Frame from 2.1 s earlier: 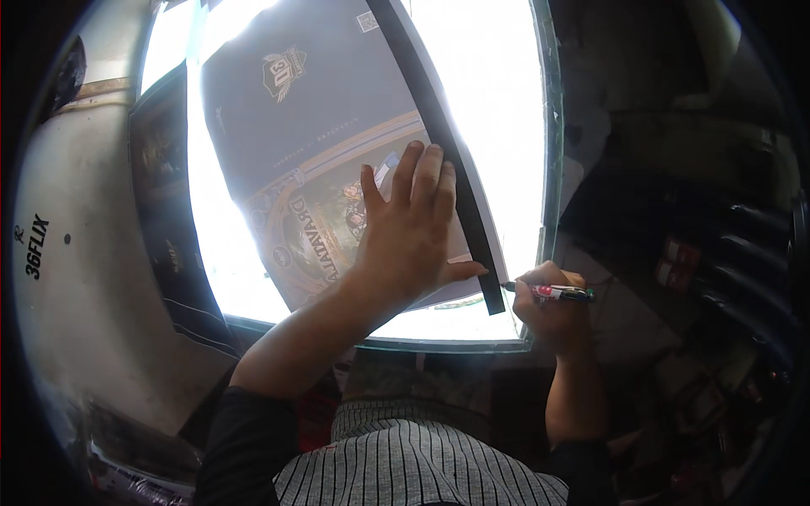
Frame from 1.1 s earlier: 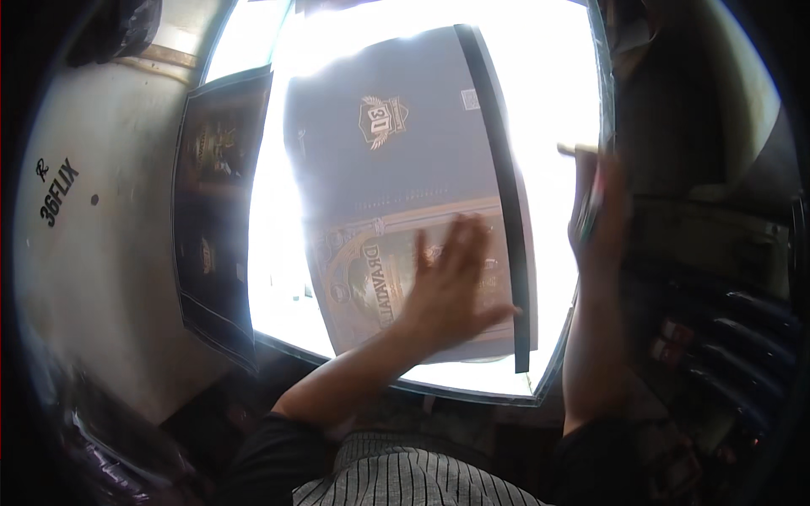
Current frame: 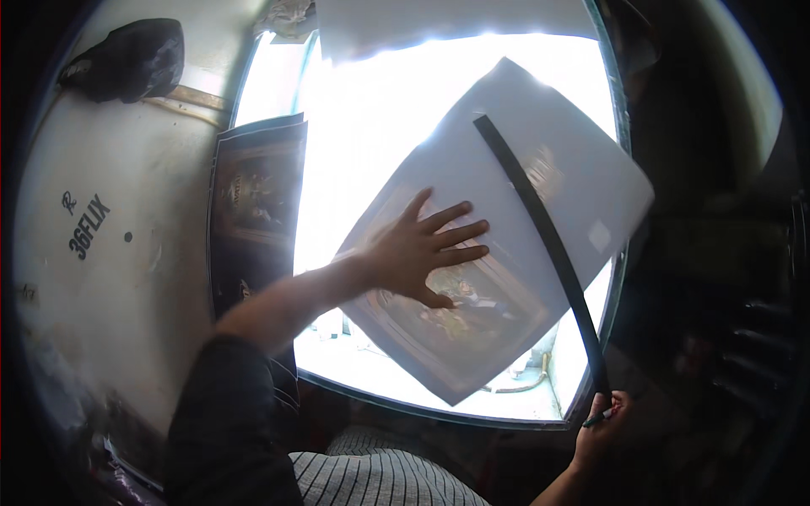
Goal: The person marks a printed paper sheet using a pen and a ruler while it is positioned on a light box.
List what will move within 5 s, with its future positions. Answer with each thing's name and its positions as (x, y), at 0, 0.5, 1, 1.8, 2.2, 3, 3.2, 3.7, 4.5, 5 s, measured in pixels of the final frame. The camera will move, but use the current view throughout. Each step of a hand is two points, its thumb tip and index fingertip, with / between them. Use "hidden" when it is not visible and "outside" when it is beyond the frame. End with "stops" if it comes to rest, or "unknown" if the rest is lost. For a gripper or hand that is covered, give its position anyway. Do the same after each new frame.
printed paper sheet: (494, 230) (484, 210) (482, 199) (489, 198) stops
long dark ruler: (557, 250) (540, 249) (491, 230) (493, 226) (494, 225) (490, 235) (486, 244) (481, 245) (493, 235) (489, 231)
marker pen: (602, 416) (596, 409) (552, 402) (557, 398) (558, 397) (555, 400) (549, 402) stops
left hand: (452, 302)/(482, 239) (461, 256)/(452, 180) (468, 173)/(448, 120) (466, 170)/(439, 110) (466, 169)/(441, 108) (463, 179)/(443, 107) (458, 179)/(445, 108) (455, 176)/(452, 108) (468, 188)/(456, 111) (462, 188)/(441, 108)
right hand: (599, 394)/(611, 391) (575, 397)/(596, 392) (532, 391)/(551, 379) (536, 387)/(557, 377) (541, 386)/(558, 374) (536, 387)/(554, 377) (536, 392)/(546, 377) (528, 399)/(538, 380) (543, 396)/(543, 388) (538, 393)/(542, 386)

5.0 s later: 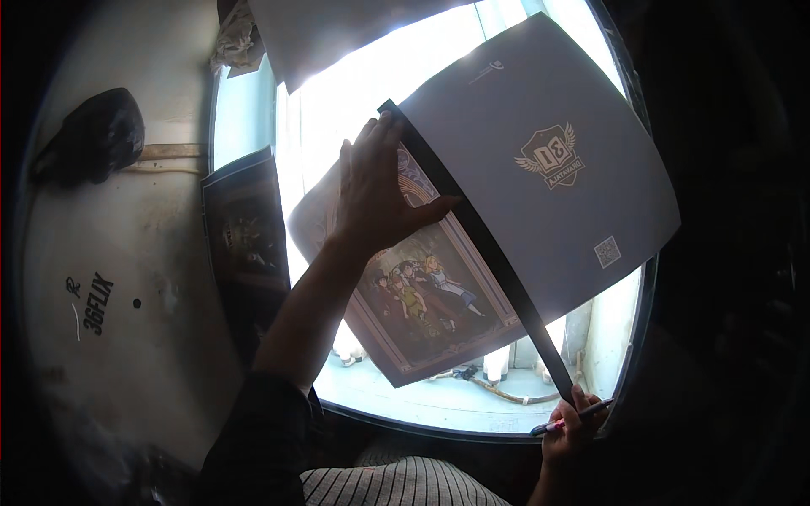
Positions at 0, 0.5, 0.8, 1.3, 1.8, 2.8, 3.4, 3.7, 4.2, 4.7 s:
long dark ruler: (487, 243) (481, 252) (489, 254) (495, 256) (485, 241) (491, 246) (474, 236) stops
marker pen: (572, 417) (566, 415) (569, 417) (652, 356) (446, 96) (561, 418) (553, 414) stops
left hand: (447, 199)/(404, 114) (445, 195)/(401, 113) (456, 205)/(410, 109) (467, 224)/(414, 103) (467, 229)/(399, 116) (451, 212)/(400, 118) (443, 208)/(390, 130) stops
right hand: (561, 405)/(564, 402) (554, 404)/(556, 399) (560, 407)/(560, 402) (634, 355)/(640, 322) (413, 100)/(419, 94) (552, 402)/(564, 388) (554, 400)/(553, 392) stops

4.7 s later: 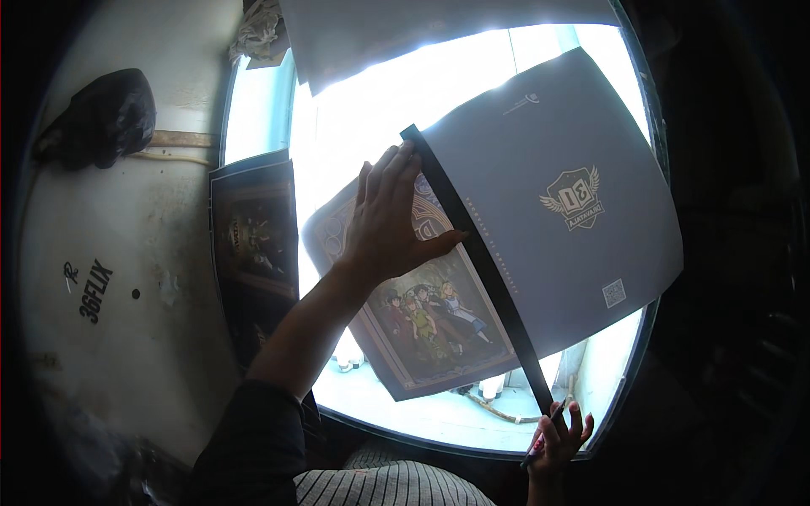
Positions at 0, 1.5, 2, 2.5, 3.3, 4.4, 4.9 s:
long dark ruler: (485, 263) (485, 262) (482, 277) (487, 284) (489, 283) (500, 275) (500, 271)
marker pen: (542, 436) (542, 437) (535, 436) (537, 431) (538, 432) (486, 110) (479, 116)
left hand: (458, 232)/(419, 151) (457, 233)/(414, 149) (455, 229)/(421, 142) (455, 226)/(426, 143) (455, 226)/(424, 140) (476, 250)/(421, 145) (479, 253)/(424, 145)
right hand: (543, 425)/(543, 416) (545, 425)/(542, 417) (538, 427)/(535, 410) (536, 426)/(536, 410) (536, 421)/(539, 409) (439, 120)/(446, 125) (439, 126)/(447, 126)

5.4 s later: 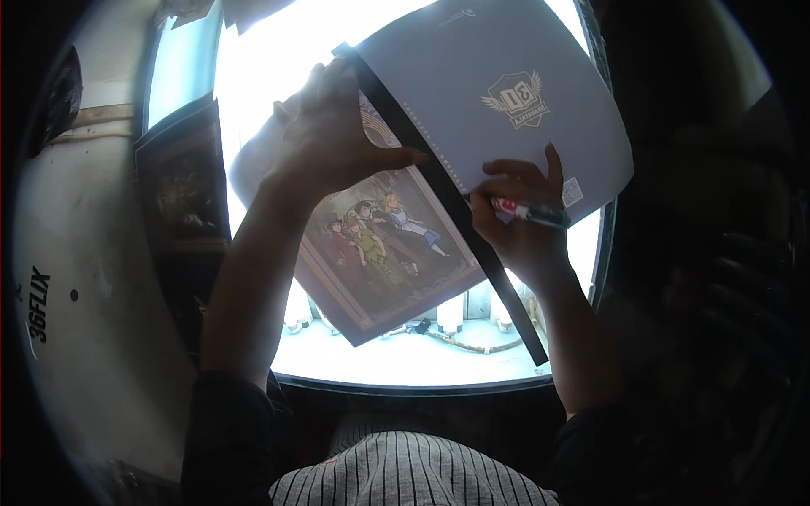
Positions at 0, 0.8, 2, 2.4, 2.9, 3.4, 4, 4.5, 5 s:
printed paper sheet: (437, 158) (432, 145) outside stops
printed paper sheet: (184, 238) (184, 238) (184, 238) (326, 197) (388, 186) (315, 187) (366, 226) stops
long dark ruler: (449, 192) (439, 184) (477, 156) (490, 152) (503, 197) (503, 217) (509, 203) (462, 179) (456, 168)
marker pen: (519, 209) (529, 326) (536, 327) (546, 317) (555, 345) (542, 352) (558, 366) (537, 347) (536, 348)
left hand: (417, 156)/(353, 59) (342, 128)/(299, 84) (237, 218)/(212, 188) (307, 139)/(266, 62) (261, 48)/(260, 24) (283, 379)/(274, 366) (421, 248)/(390, 187) (400, 94)/(365, 46) (402, 100)/(365, 48)
right hand: (471, 198)/(478, 189) (512, 316)/(528, 298) (527, 312)/(535, 296) (535, 303)/(547, 288) (551, 329)/(580, 313) (537, 331)/(564, 318) (536, 354)/(563, 339) (523, 336)/(541, 326) (531, 336)/(534, 328)

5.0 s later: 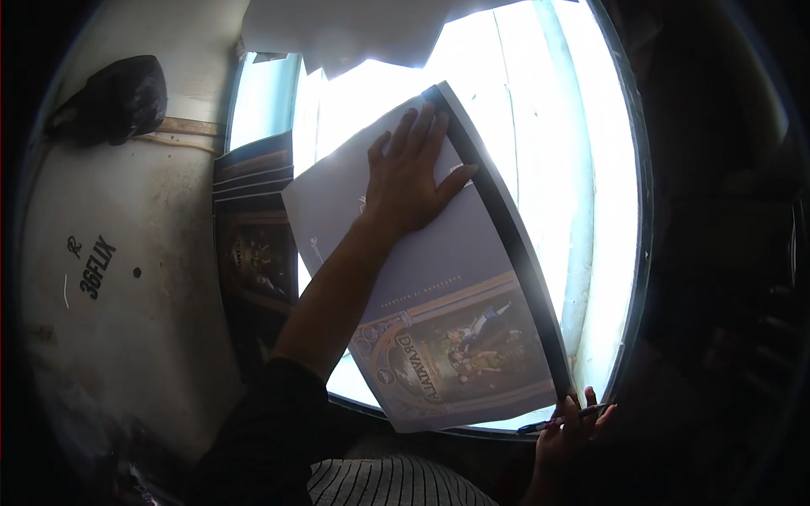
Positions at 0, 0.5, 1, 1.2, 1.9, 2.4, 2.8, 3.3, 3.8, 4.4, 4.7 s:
long dark ruler: (515, 240) (516, 239) (517, 240) (517, 240) (513, 237) (519, 266) (513, 272) (514, 276) (500, 270) (501, 270) (513, 276)

